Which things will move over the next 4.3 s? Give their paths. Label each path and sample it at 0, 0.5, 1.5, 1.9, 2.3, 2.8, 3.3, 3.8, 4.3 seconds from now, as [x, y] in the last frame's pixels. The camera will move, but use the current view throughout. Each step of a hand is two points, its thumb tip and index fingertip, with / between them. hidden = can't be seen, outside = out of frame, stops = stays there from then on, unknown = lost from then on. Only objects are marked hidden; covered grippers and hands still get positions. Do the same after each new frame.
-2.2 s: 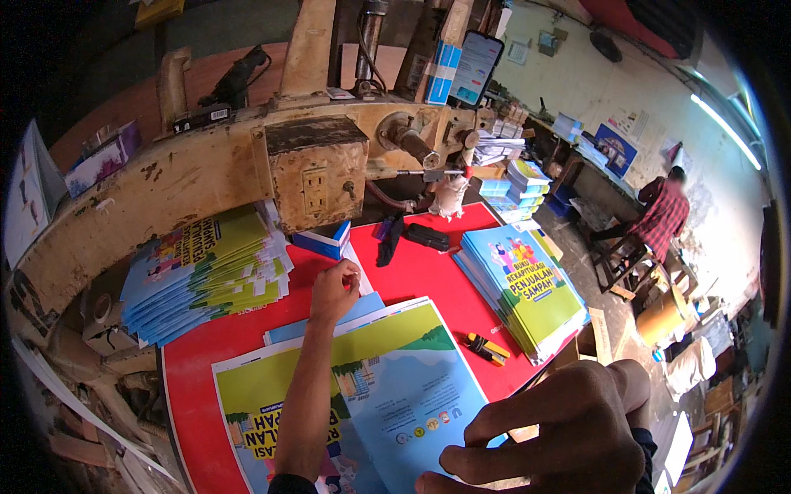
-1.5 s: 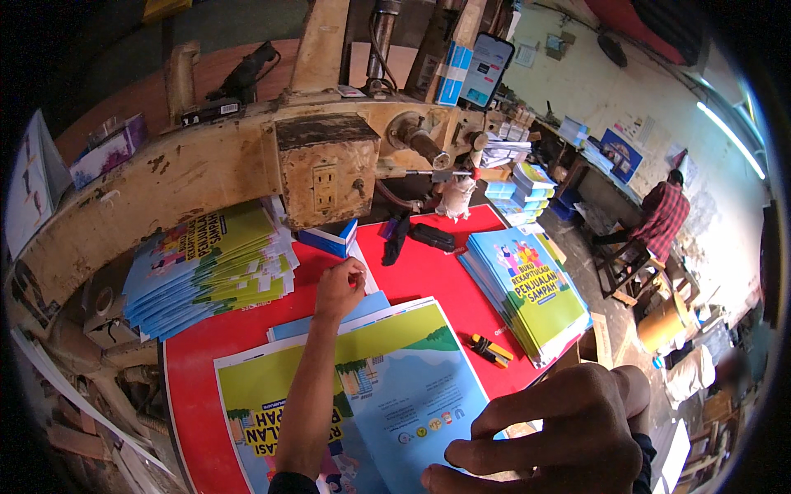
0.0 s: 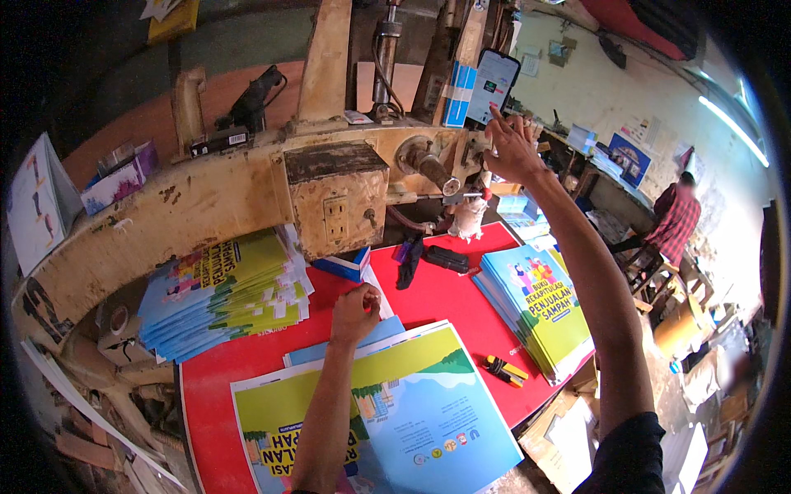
blue and green booklet: [371, 426] [371, 426] [371, 426] [370, 449] [376, 437] [240, 402] [202, 303] [214, 279] [214, 279]
blue and green booklet: [309, 353] [309, 353] [309, 353] [309, 353] [309, 353] [309, 353] [373, 404] [369, 408] [352, 420]
left hand: [376, 301]/[376, 295] [377, 299]/[376, 296] [378, 290]/[377, 283] [328, 374]/[323, 357] [310, 462]/[261, 423] [205, 491]/[182, 471] [182, 353]/[200, 321] [248, 323]/[224, 288] [325, 465]/[291, 447]
right hand: [490, 159]/[491, 129] [497, 138]/[499, 115] [513, 439]/[511, 452] [502, 464]/[498, 455] [472, 451]/[462, 435] [401, 454]/[400, 413] [402, 441]/[398, 429] [403, 451]/[398, 431] [395, 448]/[405, 405]

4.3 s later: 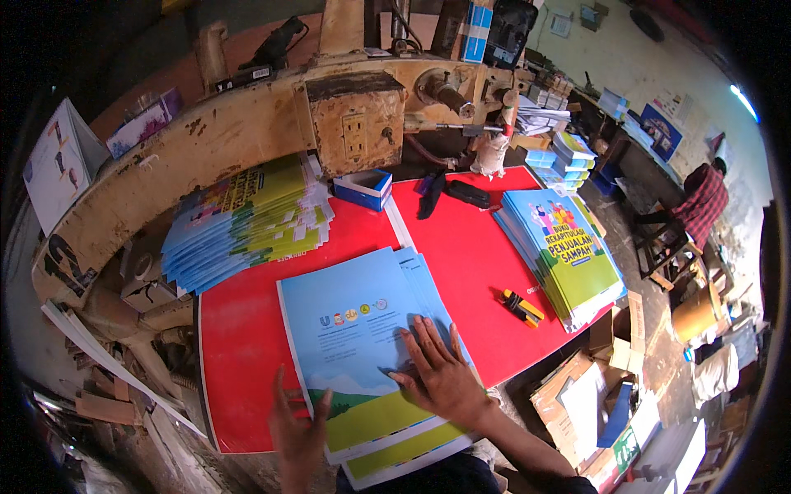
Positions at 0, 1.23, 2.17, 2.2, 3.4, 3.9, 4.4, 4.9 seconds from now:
blue and green booklet: [361, 352] [372, 377] [418, 360] [425, 353] [392, 397] stops
yellow and black stapler: [522, 308] [522, 308] [522, 308] [521, 308] [479, 333] [394, 348] stops
left hand: [327, 393]/[295, 374] [391, 439]/[383, 412] [326, 409]/[314, 391] [309, 406]/[297, 388] [397, 387]/[373, 317] [404, 382]/[376, 315] stops
right hand: [399, 378]/[412, 332] [385, 453]/[413, 417] [485, 389]/[490, 360] [508, 374]/[513, 344] [468, 347]/[473, 323] [409, 358]/[392, 338] [409, 358]/[388, 340] [401, 358]/[386, 335]

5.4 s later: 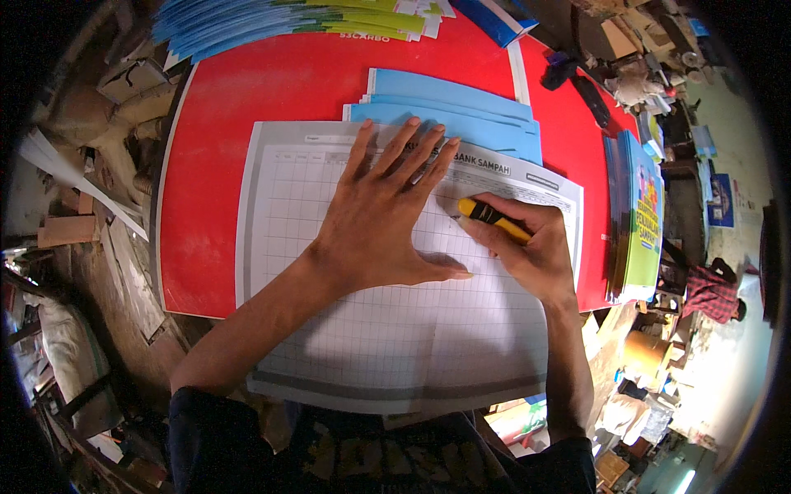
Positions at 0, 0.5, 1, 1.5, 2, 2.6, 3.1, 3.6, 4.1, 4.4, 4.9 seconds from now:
blue and green booklet: [420, 272] [417, 273] [414, 274] [440, 282] [424, 281] [434, 264] [427, 256] [426, 255] [416, 250] [417, 247] [425, 253]
yellow and black stapler: [489, 217] [489, 234] [479, 232] [469, 236] [458, 275] [475, 313] [469, 315] [480, 300] [476, 310] [469, 315] [482, 307]
right hand: [471, 232]/[473, 202] [478, 247]/[475, 213] [468, 249]/[468, 213] [455, 254]/[454, 220] [461, 281]/[452, 260] [473, 327]/[475, 294] [487, 321]/[469, 295] [471, 314]/[473, 279] [486, 319]/[472, 289] [487, 316]/[471, 296] [469, 319]/[473, 283]

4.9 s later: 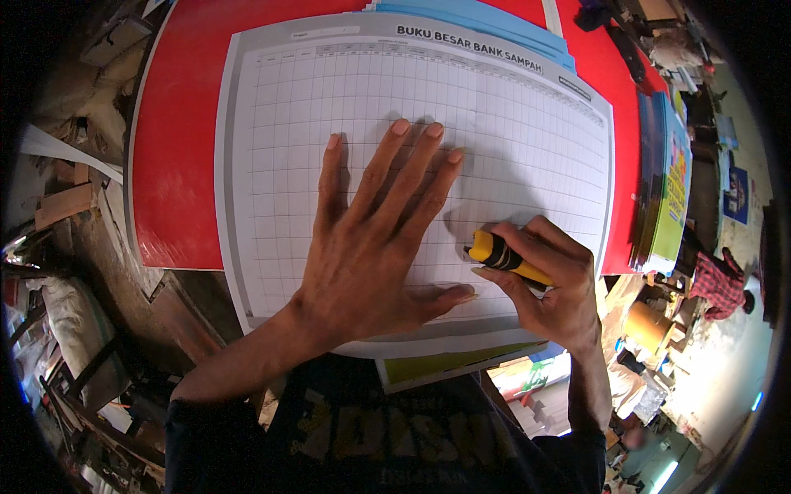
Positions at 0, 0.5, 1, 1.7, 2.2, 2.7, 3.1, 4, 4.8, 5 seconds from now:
blue and green booklet: [439, 185] [434, 185] [443, 194] [430, 189] [433, 191] [459, 198] stops
yellow and black stapler: [504, 257] [509, 247] [521, 267] [493, 264] [553, 248] [550, 308] [556, 330] [535, 314] [545, 321] [539, 314]
left hand: [458, 295]/[454, 157] [457, 295]/[452, 160] [456, 289]/[452, 157] [461, 293]/[452, 156] [452, 291]/[447, 155] [515, 381]/[516, 333] [505, 395]/[515, 382] [500, 389]/[530, 375] [484, 341]/[467, 344] [471, 341]/[466, 358]
right hand: [487, 270]/[495, 227] [484, 267]/[493, 226] [501, 276]/[509, 239] [502, 274]/[485, 243] [575, 226]/[524, 210] [590, 288]/[517, 244] [586, 321]/[544, 297] [543, 323]/[484, 302] [573, 314]/[531, 264] [572, 309]/[533, 268]

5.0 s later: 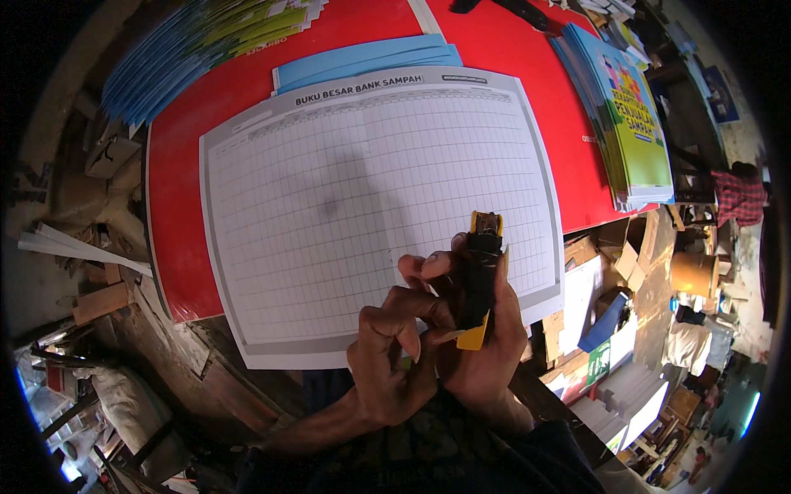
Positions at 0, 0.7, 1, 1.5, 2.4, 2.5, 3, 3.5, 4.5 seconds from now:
blue and green booklet: [377, 207] [371, 216] [361, 216] [361, 215] [361, 213] [362, 214] [389, 206] [426, 172] [303, 15]
yellow and black stapler: [480, 279] [458, 260] [440, 257] [447, 257] [429, 280] [426, 276] [570, 163] [577, 157] [570, 162]
left hand: [434, 326]/[411, 335] [403, 290]/[374, 203] [424, 296]/[389, 196] unknown
right hand: [517, 264]/[451, 238] [453, 270]/[448, 234] [458, 268]/[424, 236] [468, 260]/[430, 238] [446, 287]/[417, 267] [449, 279]/[423, 256] [559, 155]/[567, 140] [591, 155]/[579, 144] [592, 155]/[578, 141]

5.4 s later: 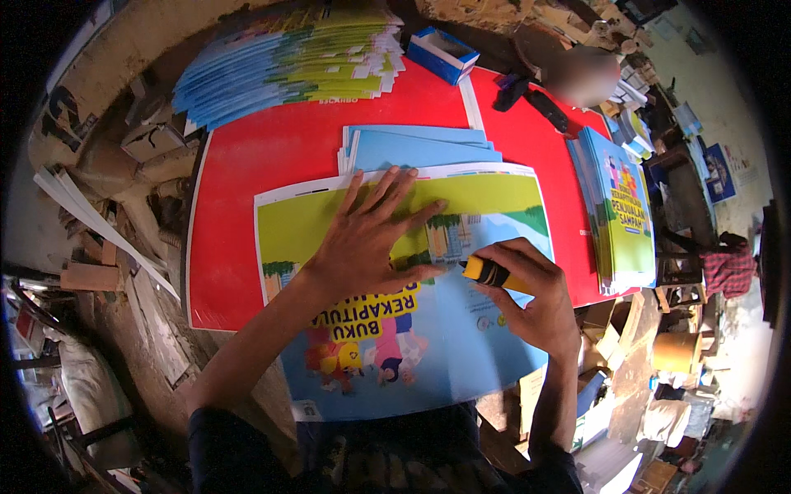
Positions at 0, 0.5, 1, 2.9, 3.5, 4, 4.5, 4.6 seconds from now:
yellow and black stapler: [493, 274] [455, 273] [460, 264] [483, 230] [475, 221] [473, 224] stops
left hand: [435, 273]/[439, 202] [439, 301]/[444, 225] [437, 300]/[446, 222] [405, 253]/[403, 215] [402, 257]/[390, 236] [407, 263]/[395, 232] [408, 240]/[399, 225] [425, 181]/[413, 171]
right hand: [483, 287]/[483, 247] [463, 289]/[444, 257] [453, 286]/[447, 256] [469, 227]/[470, 217] [462, 218]/[469, 210] [460, 222]/[468, 212] stops

